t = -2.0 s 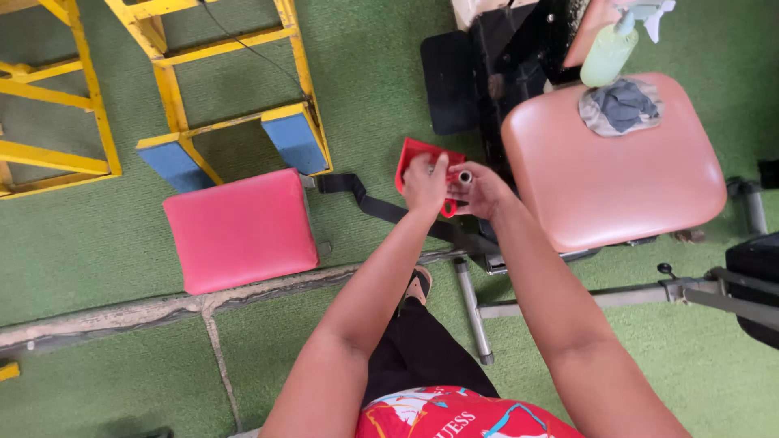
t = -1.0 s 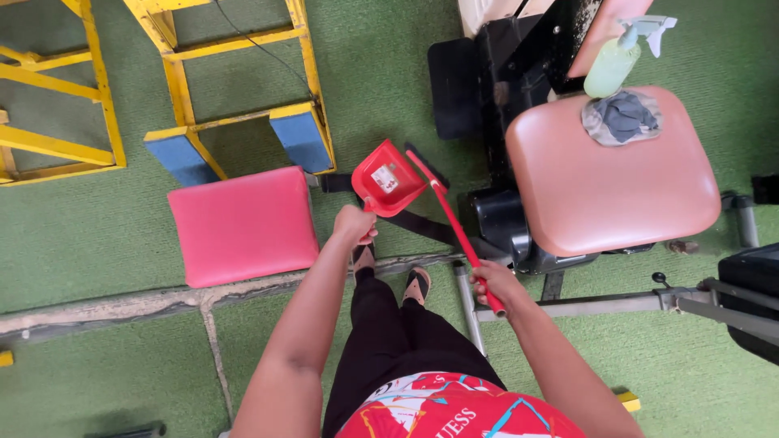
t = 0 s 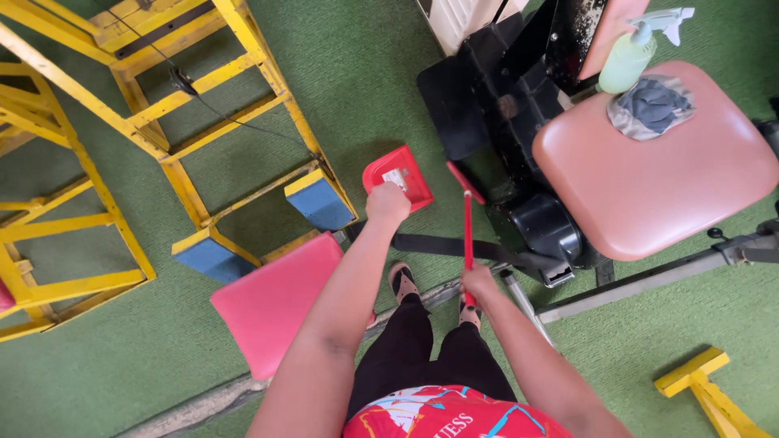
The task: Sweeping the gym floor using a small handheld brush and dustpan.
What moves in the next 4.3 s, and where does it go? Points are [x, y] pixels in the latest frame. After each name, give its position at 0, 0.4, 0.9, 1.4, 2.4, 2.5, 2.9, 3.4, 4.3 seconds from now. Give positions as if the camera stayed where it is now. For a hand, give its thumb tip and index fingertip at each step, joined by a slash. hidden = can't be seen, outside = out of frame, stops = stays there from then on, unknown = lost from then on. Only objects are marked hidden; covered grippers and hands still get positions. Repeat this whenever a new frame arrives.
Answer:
red long-handled dustpan: [398, 178] [394, 178] [389, 180] [386, 182] [371, 183] [369, 175] [361, 152] [360, 134] [360, 137]
red brush with black bristles: [469, 231] [449, 225] [434, 242] [429, 243] [409, 206] [402, 191] [400, 147] [393, 37] [396, 107]
left hand: [399, 198]/[394, 196] [389, 199]/[385, 196] [383, 200]/[386, 207] [381, 207]/[382, 213] [365, 226]/[365, 234] [363, 221]/[364, 229] [369, 202]/[371, 210] [377, 169]/[381, 175] [381, 171]/[389, 178]
right hand: [462, 271]/[460, 269] [448, 279]/[452, 263] [449, 291]/[445, 278] [438, 294]/[440, 277] [440, 262]/[438, 239] [434, 244]/[434, 222] [438, 198]/[435, 171] [416, 72]/[416, 71] [438, 133]/[432, 131]

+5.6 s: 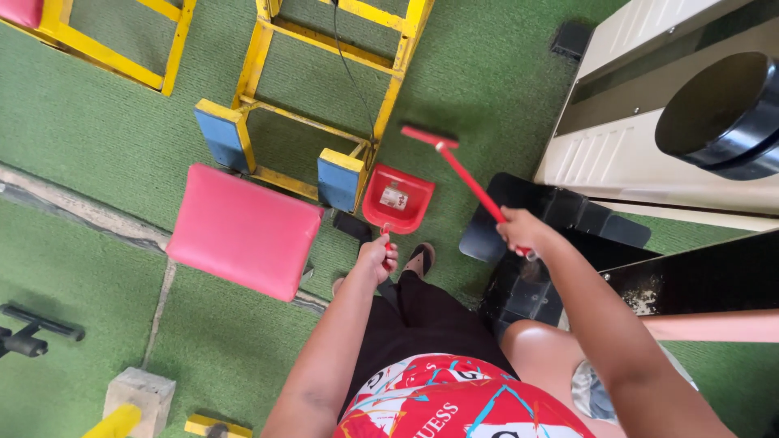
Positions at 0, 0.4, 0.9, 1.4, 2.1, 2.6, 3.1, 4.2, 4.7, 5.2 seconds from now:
red long-handled dustpan: [396, 201] [396, 202] [402, 215] [399, 215] [393, 220] [377, 231] [359, 256] [325, 361] [290, 390] [261, 404]
red brush with black bristles: [470, 183] [447, 221] [493, 178] [461, 252] [436, 260] [401, 306] [370, 338] outside outside [326, 434]
left hand: [387, 234]/[390, 244] [388, 237]/[392, 249] [386, 257]/[389, 271] [387, 247]/[388, 262] [386, 260]/[387, 273] [357, 289]/[355, 294] [322, 309]/[318, 314] [291, 416]/[288, 423] outside outside
right hand: [497, 228]/[496, 213] [459, 275]/[459, 260] [495, 226]/[500, 216] [484, 301]/[482, 280] [446, 316]/[456, 290] [402, 362]/[422, 332] [364, 407]/[388, 376] outside outside outside

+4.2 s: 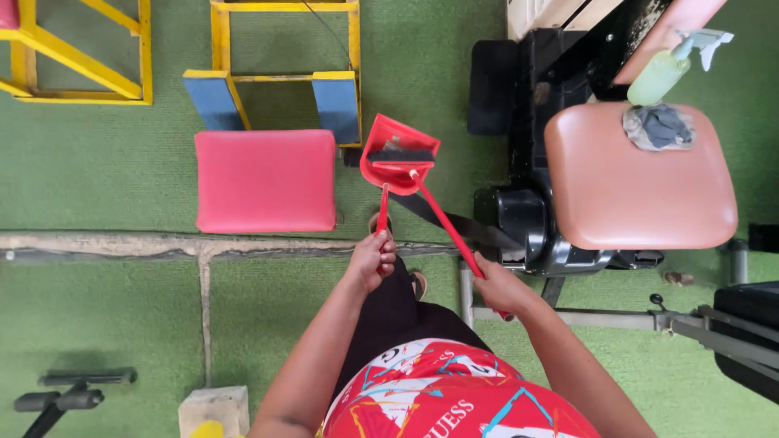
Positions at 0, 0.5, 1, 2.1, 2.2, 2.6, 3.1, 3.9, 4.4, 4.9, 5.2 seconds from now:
red long-handled dustpan: [397, 157] [371, 233] [347, 277] [318, 296] [317, 296] [314, 301] [311, 301] [299, 315] [299, 309] [272, 310] [251, 307]
red brush with black bristles: [447, 225] [433, 277] [421, 276] [391, 314] [400, 295] [363, 335] [395, 307] [348, 359] [360, 350] [335, 352] [303, 357]
left hand: [384, 233]/[384, 239] [363, 298]/[363, 305] [336, 336]/[337, 343] [318, 332]/[320, 335] [317, 330]/[320, 336] [320, 332]/[322, 343] [318, 334]/[320, 346] [294, 357]/[294, 368] [296, 354]/[297, 369] [269, 352]/[269, 367] [243, 349]/[241, 366]
right hand: [475, 283]/[477, 252] [464, 331]/[458, 309] [441, 307]/[439, 306] [417, 364]/[415, 351] [415, 342]/[415, 335] [380, 382]/[379, 367] [393, 347]/[394, 340] [377, 409]/[378, 386] [391, 390]/[390, 373] [370, 389]/[371, 377] [338, 404]/[340, 385]

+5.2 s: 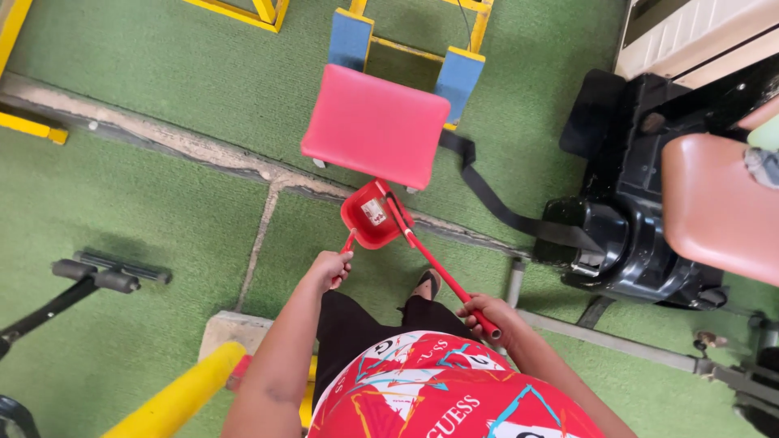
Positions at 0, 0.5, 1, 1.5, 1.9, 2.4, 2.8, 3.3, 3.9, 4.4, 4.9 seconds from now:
red long-handled dustpan: [374, 215] [320, 198] [313, 194] [318, 192] [316, 193] [309, 191] [302, 193] [278, 195] [224, 165] [173, 103] [145, 64]
red brush with black bristles: [435, 263] [405, 255] [386, 243] [393, 255] [355, 241] [396, 255] [320, 239] [307, 229] [262, 197] [225, 135] [244, 100]
left hand: [352, 253]/[348, 266] [297, 228]/[288, 241] [302, 211]/[293, 217] [309, 212]/[305, 215] [310, 216]/[304, 219] [297, 222]/[296, 228] [298, 228]/[290, 235] [237, 241]/[231, 248] [200, 226]/[198, 234] [154, 159]/[151, 166] [134, 79]/[126, 86]
right hand: [465, 310]/[462, 298] [422, 297]/[421, 293] [366, 265]/[368, 266] [399, 296]/[398, 290] [332, 273]/[335, 271] [390, 280]/[389, 284] [313, 275]/[317, 272] [319, 271]/[331, 257] [288, 238]/[298, 220] [239, 180]/[258, 165] [237, 136]/[242, 135]

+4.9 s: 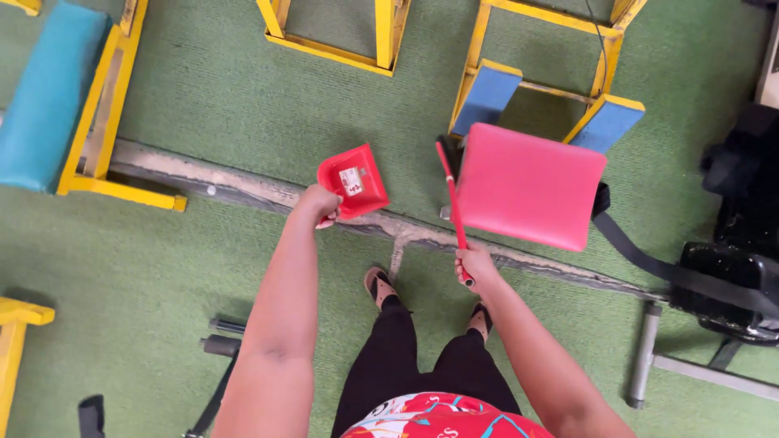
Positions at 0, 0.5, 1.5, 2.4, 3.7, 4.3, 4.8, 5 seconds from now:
red long-handled dustpan: [353, 183] [335, 175] [331, 171] [332, 157] [342, 131] [373, 81] [392, 69] [403, 66]
red brush with black bristles: [455, 212] [372, 227] [429, 191] [413, 190] [393, 166] [429, 93] [437, 66] [451, 44]
left hand: [341, 199]/[338, 210] [332, 192]/[332, 196] [333, 185]/[333, 187] [327, 172]/[331, 177] [325, 160]/[322, 170] [369, 122]/[370, 135] [390, 101]/[389, 110] [399, 97]/[400, 106]
right hand: [456, 253]/[455, 248] [389, 275]/[387, 263] [436, 244]/[438, 227] [412, 234]/[412, 228] [431, 210]/[425, 209] [445, 135]/[440, 131] [444, 108]/[450, 100] [463, 79]/[458, 84]

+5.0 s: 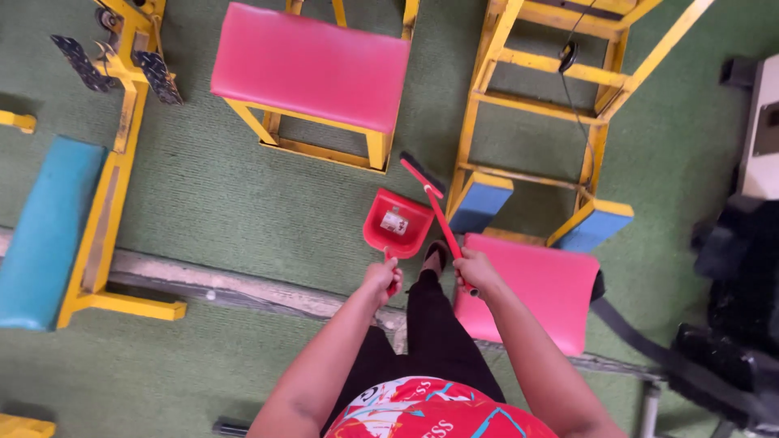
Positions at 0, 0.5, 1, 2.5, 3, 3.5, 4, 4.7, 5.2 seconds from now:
red long-handled dustpan: [397, 225] [412, 200] [410, 197] [405, 212] [405, 218] [361, 227] [300, 247] [287, 241] [290, 244]
red brush with black bristles: [443, 223] [469, 105] [473, 217] [469, 210] [442, 238] [428, 233] [400, 240] [326, 280] [396, 257]
left hand: [395, 255]/[396, 266] [422, 249]/[425, 256] [424, 244]/[427, 249] [424, 249]/[431, 252] [421, 253]/[424, 258] [352, 275]/[354, 282] [293, 281]/[291, 288] [271, 276]/[266, 285] [259, 279]/[253, 287]
right hand: [456, 262]/[451, 259] [484, 145]/[481, 147] [513, 256]/[511, 254] [503, 228]/[495, 228] [463, 271]/[460, 268] [468, 258]/[460, 250] [414, 270]/[413, 273] [319, 337]/[327, 318] [381, 303]/[387, 293]

